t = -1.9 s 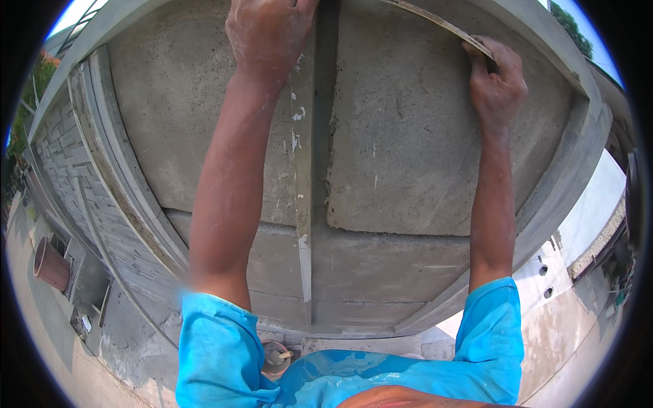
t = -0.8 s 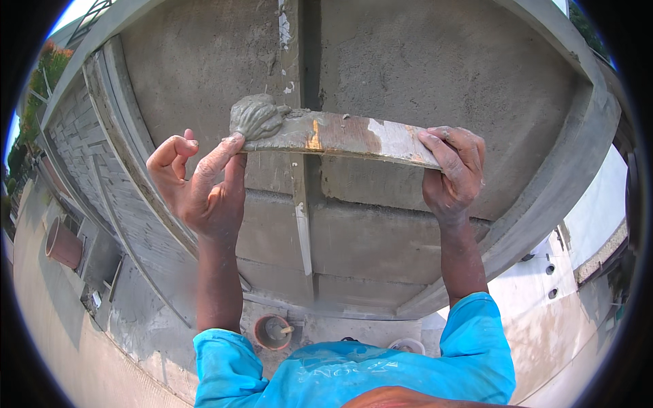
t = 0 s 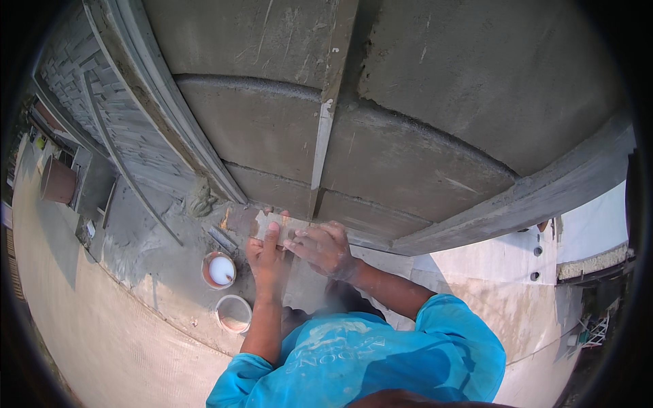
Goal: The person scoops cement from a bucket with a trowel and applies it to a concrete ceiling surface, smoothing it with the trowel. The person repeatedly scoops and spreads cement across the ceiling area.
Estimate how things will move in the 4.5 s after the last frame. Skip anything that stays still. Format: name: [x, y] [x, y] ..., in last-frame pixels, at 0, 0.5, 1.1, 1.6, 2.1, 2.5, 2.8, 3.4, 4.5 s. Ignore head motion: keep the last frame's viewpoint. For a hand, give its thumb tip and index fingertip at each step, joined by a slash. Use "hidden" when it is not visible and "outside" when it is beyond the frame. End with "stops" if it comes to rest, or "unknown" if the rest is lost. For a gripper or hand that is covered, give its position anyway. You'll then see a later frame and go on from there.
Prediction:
flat wooden screed strip: [255, 220] [203, 292] [252, 273] [259, 259] stops
left hand: [272, 227]/[271, 211] [224, 302]/[230, 297] [264, 288]/[267, 287] [267, 269]/[270, 272] [265, 272]/[267, 275] [263, 279]/[264, 281] [261, 281]/[260, 281] [255, 282]/[254, 281] [255, 283]/[253, 280]
right hand: [302, 251]/[288, 247] [302, 293]/[302, 284] [282, 256]/[286, 246] [278, 269]/[284, 271] [275, 267]/[281, 270] [277, 259]/[277, 269] [281, 260]/[278, 274] [283, 271]/[286, 263] [287, 271]/[288, 262]

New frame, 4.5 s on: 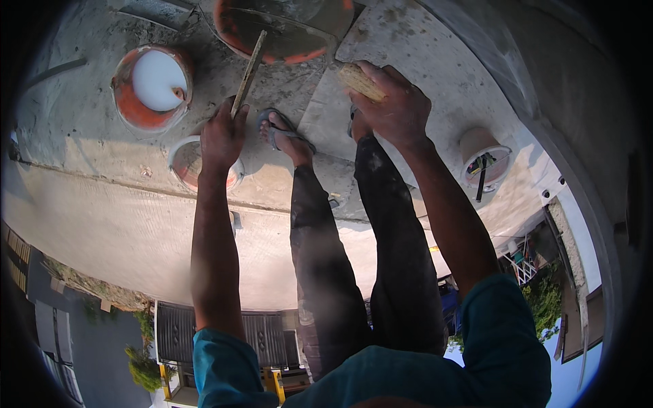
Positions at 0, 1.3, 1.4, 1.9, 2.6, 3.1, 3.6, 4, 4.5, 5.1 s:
flat wooden screed strip: [246, 82] [227, 101] [234, 101] [191, 187] [153, 117] stops
wooden-handled trowel: [329, 43] [312, 39] [306, 50] [312, 34] stops
left hand: [244, 109]/[237, 99] [231, 112]/[254, 106] [237, 107]/[261, 104] [226, 187]/[220, 167] [166, 134]/[160, 125] [171, 173]/[172, 162] [167, 198]/[164, 181] [177, 227]/[178, 218] [201, 252]/[197, 239] [217, 329]/[202, 312]
right hand: [352, 92]/[359, 66] [319, 82]/[347, 62] [323, 101]/[346, 78] [344, 48]/[355, 39] [223, 189]/[221, 179] [384, 190]/[386, 195] [371, 268]/[370, 260] [385, 279]/[383, 272] [397, 294]/[397, 289] [378, 285]/[379, 279]

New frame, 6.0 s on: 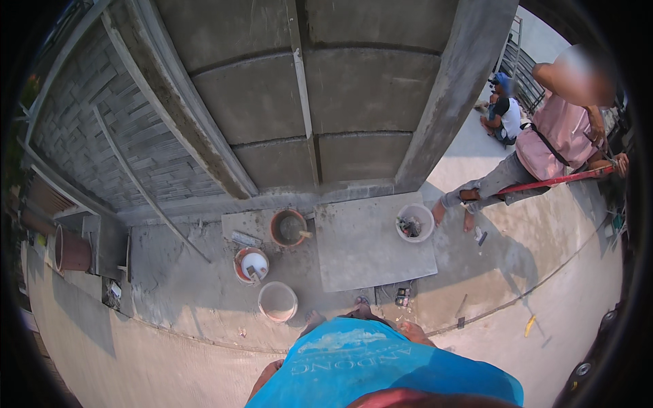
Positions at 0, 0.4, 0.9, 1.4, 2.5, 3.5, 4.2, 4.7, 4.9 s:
right hand: [396, 335]/[398, 328] [405, 337]/[406, 331] [400, 323]/[398, 317] [382, 280]/[388, 277] [371, 232]/[371, 232] [361, 221]/[365, 224] [343, 199]/[344, 210] [338, 246]/[344, 247] [341, 251]/[348, 251]

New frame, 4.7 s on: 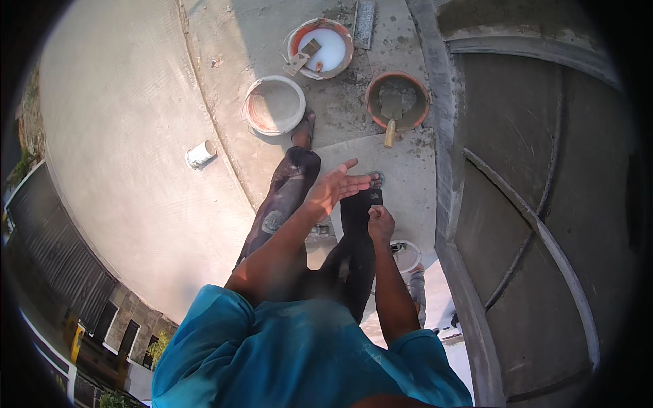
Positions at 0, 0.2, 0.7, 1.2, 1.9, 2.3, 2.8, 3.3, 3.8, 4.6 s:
wooden-handled trowel: [392, 116] [392, 116] [391, 116] [417, 111] [396, 121] [373, 124] [351, 126] [310, 135] [274, 141] [271, 132]
orange bucket of cement: [397, 101] [397, 101] [397, 101] [390, 108] [363, 111] [354, 108] stops
left hand: [341, 163]/[353, 159] [257, 134]/[261, 136] [280, 129]/[283, 132] [362, 89]/[357, 83] [340, 104]/[335, 103] [359, 144]/[358, 145] [347, 144]/[349, 136] [308, 151]/[307, 148] [274, 159]/[273, 156] [271, 146]/[269, 144]
right hand: [372, 206]/[371, 211] [366, 201]/[366, 207] [380, 137]/[398, 143] [425, 129]/[423, 114] [391, 160]/[410, 144] [362, 161]/[384, 145] [348, 167]/[390, 154] [352, 162]/[376, 145] [317, 111]/[337, 97] [316, 120]/[327, 107]

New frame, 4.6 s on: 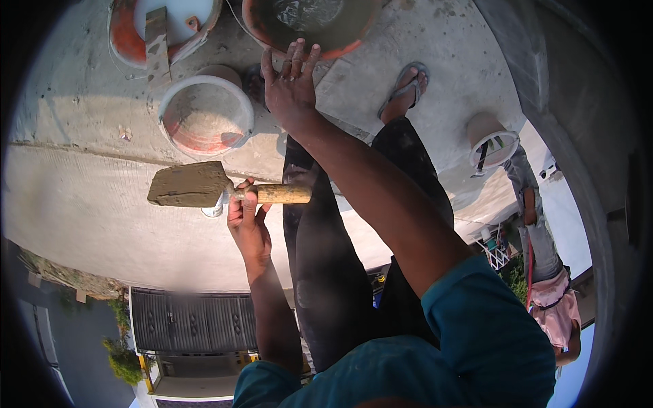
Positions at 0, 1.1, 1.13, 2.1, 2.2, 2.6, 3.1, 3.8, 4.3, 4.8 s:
wooden-handled trowel: [227, 189] [432, 13] [431, 18] [358, 55] [370, 31] [342, 18] [389, 61] [353, 25] [364, 3] [422, 66]
orange bucket of cement: [309, 17] [310, 25] [310, 25] [334, 38] [332, 38] [325, 27] [345, 26] [342, 22] [346, 3] [415, 42]
left hand: [248, 192]/[244, 182] [254, 36]/[247, 41] [254, 34]/[251, 38] [305, 45]/[299, 37] [308, 46]/[302, 34] [305, 22]/[297, 12] [321, 25]/[313, 18] [326, 26]/[320, 16] [309, 33]/[309, 21] [378, 79]/[377, 62]
right hand: [273, 80]/[267, 51] [440, 47]/[444, 30] [438, 55]/[443, 38] [359, 58]/[355, 63] [374, 43]/[374, 37] [357, 34]/[357, 16] [370, 49]/[379, 47] [373, 40]/[378, 32] [391, 43]/[389, 27] [416, 111]/[423, 94]

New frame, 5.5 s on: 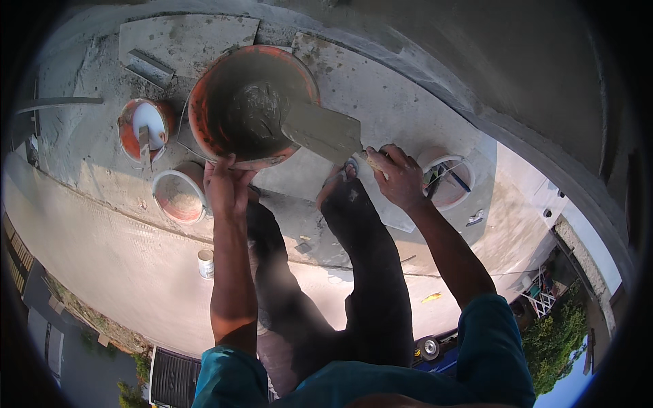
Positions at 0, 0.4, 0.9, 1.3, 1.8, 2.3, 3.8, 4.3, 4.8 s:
wooden-handled trowel: [345, 143] [332, 112] [381, 46] [357, 33] [378, 13] outside [416, 54] [375, 104] [364, 79]
orange bucket of cement: [253, 107] [257, 102] [249, 93] [262, 83] [270, 95] [287, 85] [300, 70] [266, 68] [290, 83]
left hand: [229, 154]/[228, 141] [242, 150]/[236, 139] [241, 136]/[233, 128] [252, 127]/[243, 115] [256, 132]/[248, 129] [268, 119]/[262, 117] [271, 98]/[264, 93] [248, 100]/[245, 91] [270, 113]/[265, 104]
right hand: [377, 168]/[369, 150] [369, 158]/[356, 150] [400, 75]/[411, 59] [382, 49]/[390, 41] [398, 43]/[410, 32] [455, 30]/[472, 22] [416, 107]/[428, 91] [397, 129]/[393, 116] [396, 104]/[399, 83]

